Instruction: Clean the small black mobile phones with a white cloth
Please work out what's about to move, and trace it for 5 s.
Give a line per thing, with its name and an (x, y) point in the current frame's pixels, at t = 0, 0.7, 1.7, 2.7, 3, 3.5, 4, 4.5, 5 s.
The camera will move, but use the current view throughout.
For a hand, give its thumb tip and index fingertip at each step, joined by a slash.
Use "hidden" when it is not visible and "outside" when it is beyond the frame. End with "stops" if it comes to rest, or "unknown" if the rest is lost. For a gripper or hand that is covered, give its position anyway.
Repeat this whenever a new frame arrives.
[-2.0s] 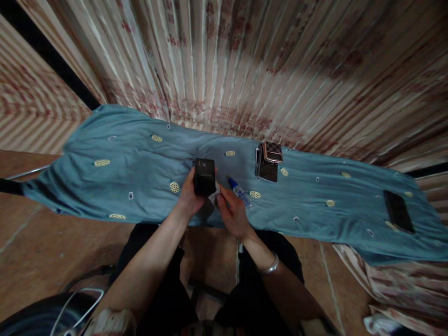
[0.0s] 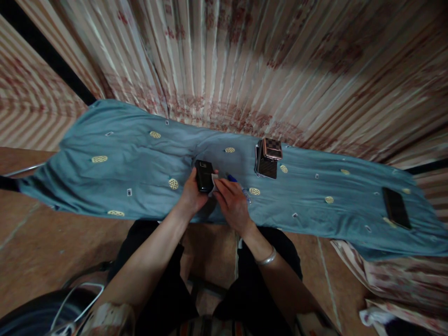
black flip phone: (204, 176) (207, 175) (216, 182) (227, 181) (228, 182) (230, 184) (232, 182) (221, 187) (213, 188)
white cloth: (214, 184) (212, 185) (221, 180) (236, 175) (236, 175) (236, 174) (235, 175) (226, 172) (221, 169)
left hand: (197, 168)/(213, 164) (206, 166)/(212, 171) (216, 172)/(215, 167) (237, 188)/(230, 170) (237, 189)/(231, 170) (238, 193)/(233, 172) (235, 183)/(236, 177) (219, 170)/(231, 174) (212, 169)/(223, 170)
right hand: (216, 192)/(210, 179) (213, 191)/(209, 177) (220, 170)/(216, 168) (236, 169)/(233, 168) (236, 170)/(234, 167) (233, 168)/(232, 167) (233, 167)/(229, 167) (231, 174)/(221, 163) (221, 185)/(209, 169)

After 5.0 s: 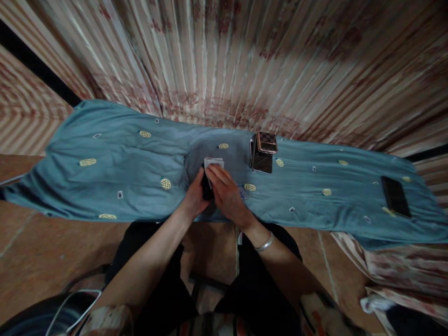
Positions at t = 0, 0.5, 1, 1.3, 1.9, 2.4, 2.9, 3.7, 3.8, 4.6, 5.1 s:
black flip phone: (207, 187) (205, 187) (207, 189) (208, 190) (207, 189) (207, 189) (204, 188) (209, 190) (206, 188) (204, 178) (203, 175)
white cloth: (213, 166) (209, 168) (209, 169) (210, 168) (208, 169) (209, 169) (206, 171) (210, 169) (208, 170) stops
left hand: (204, 167)/(217, 167) (203, 165)/(215, 165) (204, 171)/(214, 165) (206, 170)/(217, 165) (206, 170)/(215, 164) (206, 170)/(214, 163) (204, 170)/(212, 165) (208, 170)/(215, 165) (206, 169)/(214, 164) (202, 163)/(214, 161) (196, 164)/(212, 161)

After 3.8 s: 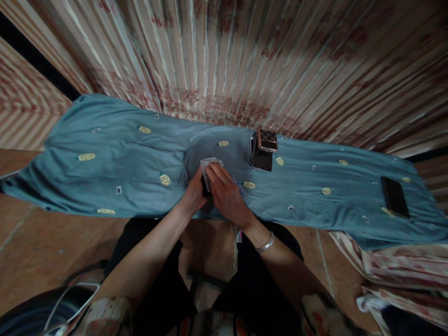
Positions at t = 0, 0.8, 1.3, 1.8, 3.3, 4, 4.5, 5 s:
black flip phone: (205, 185) (203, 175) (202, 172) (207, 176) (201, 169) stops
left hand: (206, 166)/(214, 161) (202, 160)/(214, 158) (195, 160)/(212, 158) (203, 164)/(217, 160) (193, 158)/(213, 156) stops
right hand: (213, 184)/(201, 167) (214, 183)/(203, 166) (212, 187)/(203, 169) (217, 181)/(209, 165) (211, 186)/(203, 172) (207, 189)/(199, 175) stops

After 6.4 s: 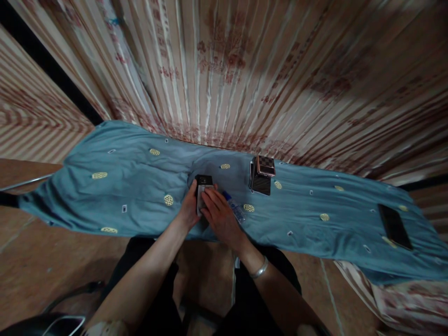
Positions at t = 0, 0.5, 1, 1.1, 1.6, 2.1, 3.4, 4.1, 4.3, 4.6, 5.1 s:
black flip phone: (203, 189) (206, 189) (204, 200) (204, 200) (203, 194) hidden (200, 190) (214, 195) (215, 196) (214, 195) (208, 193)
white cloth: (202, 194) (201, 194) (207, 188) (207, 187) (207, 188) (212, 187) (203, 196) (218, 194) (222, 194) (225, 195) (217, 196)
right hand: (202, 209)/(197, 192) (202, 209)/(197, 189) (208, 200)/(206, 182) (207, 200)/(206, 182) (207, 202)/(205, 182) (211, 197)/(210, 178) (202, 210)/(201, 189) (219, 193)/(214, 188) (222, 190)/(218, 194) (223, 188)/(218, 189) unknown

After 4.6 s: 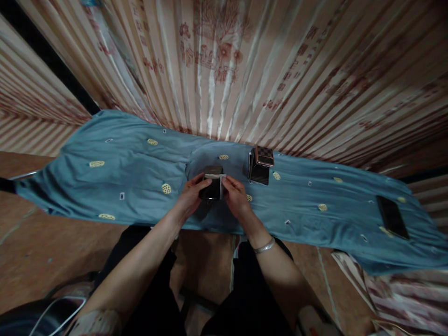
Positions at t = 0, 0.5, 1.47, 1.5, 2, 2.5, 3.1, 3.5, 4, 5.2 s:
black flip phone: (211, 184) (205, 182) (197, 184) (197, 184) (197, 186) (203, 186) (211, 186) (216, 194) (212, 196) (211, 196)
white cloth: (222, 184) (214, 185) (198, 187) (198, 187) (199, 190) (204, 189) (235, 173) (241, 169) (228, 169) (222, 170)
left hand: (214, 181)/(212, 174) (205, 178)/(204, 172) (196, 174)/(198, 173) (196, 173)/(198, 174) (197, 175)/(197, 178) unknown

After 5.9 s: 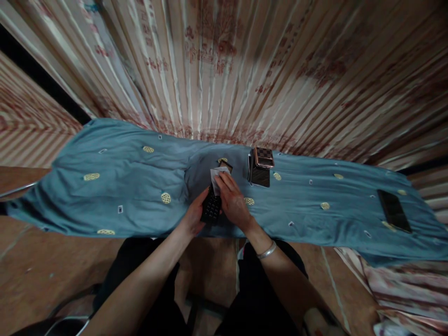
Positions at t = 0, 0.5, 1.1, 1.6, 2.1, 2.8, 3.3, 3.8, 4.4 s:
white cloth: (218, 177) (222, 174) (224, 175) (221, 178) (224, 174) (227, 171) (223, 175) (215, 179) (213, 178)
left hand: (209, 192)/(218, 188) (212, 192)/(221, 187) (220, 191)/(224, 187) (220, 190)/(224, 187) (217, 193)/(220, 190) (215, 191)/(221, 187) (211, 189)/(219, 186) (205, 187)/(214, 183) (204, 182)/(213, 183)
right hand: (222, 189)/(213, 176) (227, 187)/(218, 171) (227, 188)/(219, 174) (225, 189)/(216, 177) (229, 186)/(220, 171) (232, 184)/(225, 167) (227, 187)/(218, 173) (220, 193)/(209, 179) (218, 196)/(206, 183)

